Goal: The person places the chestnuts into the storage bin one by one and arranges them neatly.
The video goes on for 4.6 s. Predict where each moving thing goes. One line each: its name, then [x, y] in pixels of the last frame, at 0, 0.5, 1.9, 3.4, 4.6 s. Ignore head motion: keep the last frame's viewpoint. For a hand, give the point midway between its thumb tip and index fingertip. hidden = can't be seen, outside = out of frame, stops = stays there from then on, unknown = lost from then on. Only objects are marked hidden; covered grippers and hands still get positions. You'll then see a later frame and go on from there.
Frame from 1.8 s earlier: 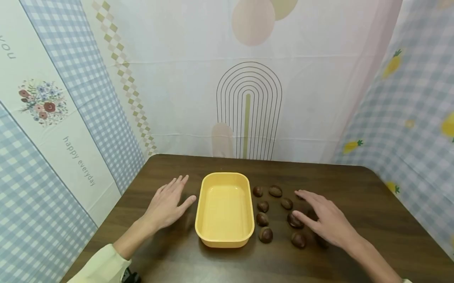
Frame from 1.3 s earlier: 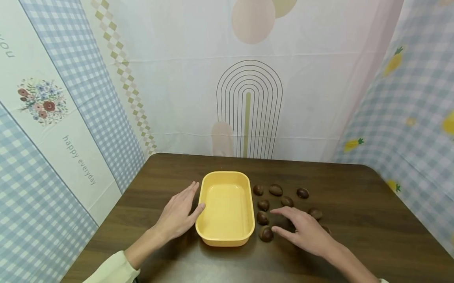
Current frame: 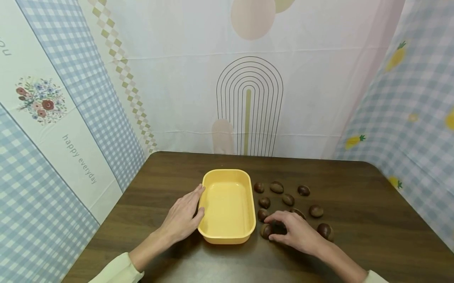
brown chestnut: [267, 231] [267, 231] [271, 207] [231, 202] [212, 225]
right hand: [267, 229] [267, 230] [272, 207] [234, 203] [214, 226]

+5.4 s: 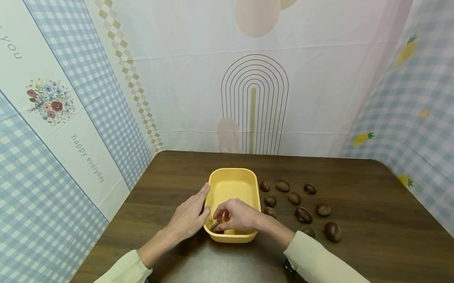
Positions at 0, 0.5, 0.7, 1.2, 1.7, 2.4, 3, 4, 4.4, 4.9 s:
right hand: [218, 225] [216, 217] [216, 211] [231, 182] [249, 181] [265, 194] [268, 206] [268, 213] stops

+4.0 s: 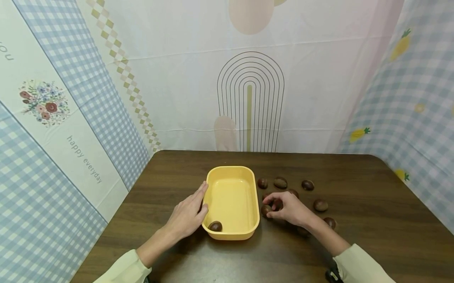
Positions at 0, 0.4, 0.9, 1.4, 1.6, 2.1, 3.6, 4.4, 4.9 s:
brown chestnut: [267, 211] [267, 211] [267, 211] [269, 206] [270, 201] [270, 192] [247, 187] [227, 197] [220, 205]
right hand: [266, 210] [266, 211] [267, 210] [269, 205] [269, 202] [269, 192] [248, 187] [228, 197] [220, 206]

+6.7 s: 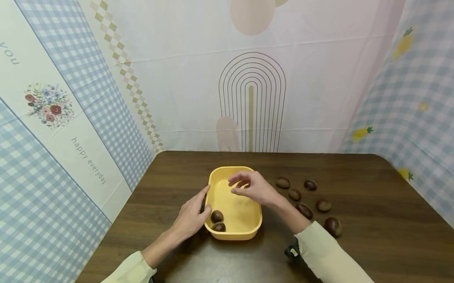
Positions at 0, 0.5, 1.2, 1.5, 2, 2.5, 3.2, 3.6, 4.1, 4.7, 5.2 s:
brown chestnut: [270, 199] [270, 199] [270, 199] [270, 199] [270, 199] [270, 199] [270, 198] [270, 200] [270, 197] [272, 190] [270, 185]
right hand: [232, 187] [254, 178] [268, 186] [267, 189] [268, 193] [269, 196] [269, 199] [269, 200] [268, 197] [270, 190] [270, 185]

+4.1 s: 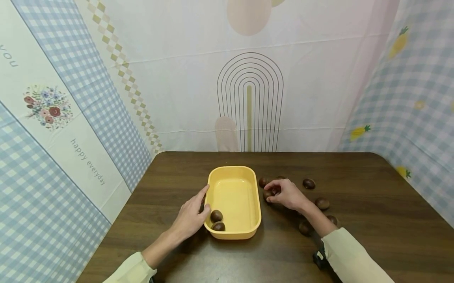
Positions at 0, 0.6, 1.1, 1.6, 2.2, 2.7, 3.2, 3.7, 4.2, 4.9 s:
brown chestnut: [269, 195] [271, 188] [269, 183] [266, 180] [256, 180] [246, 181] [235, 188] [224, 196] [220, 203] [220, 206]
right hand: [267, 195] [269, 189] [269, 183] [265, 180] [256, 180] [246, 182] [234, 190] [224, 197] [220, 205] [222, 197]

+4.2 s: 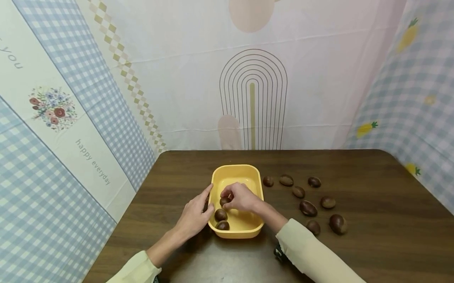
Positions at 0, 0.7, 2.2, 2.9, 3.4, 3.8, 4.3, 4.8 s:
right hand: [224, 203] [226, 196] [262, 170] [267, 173] [267, 175] stops

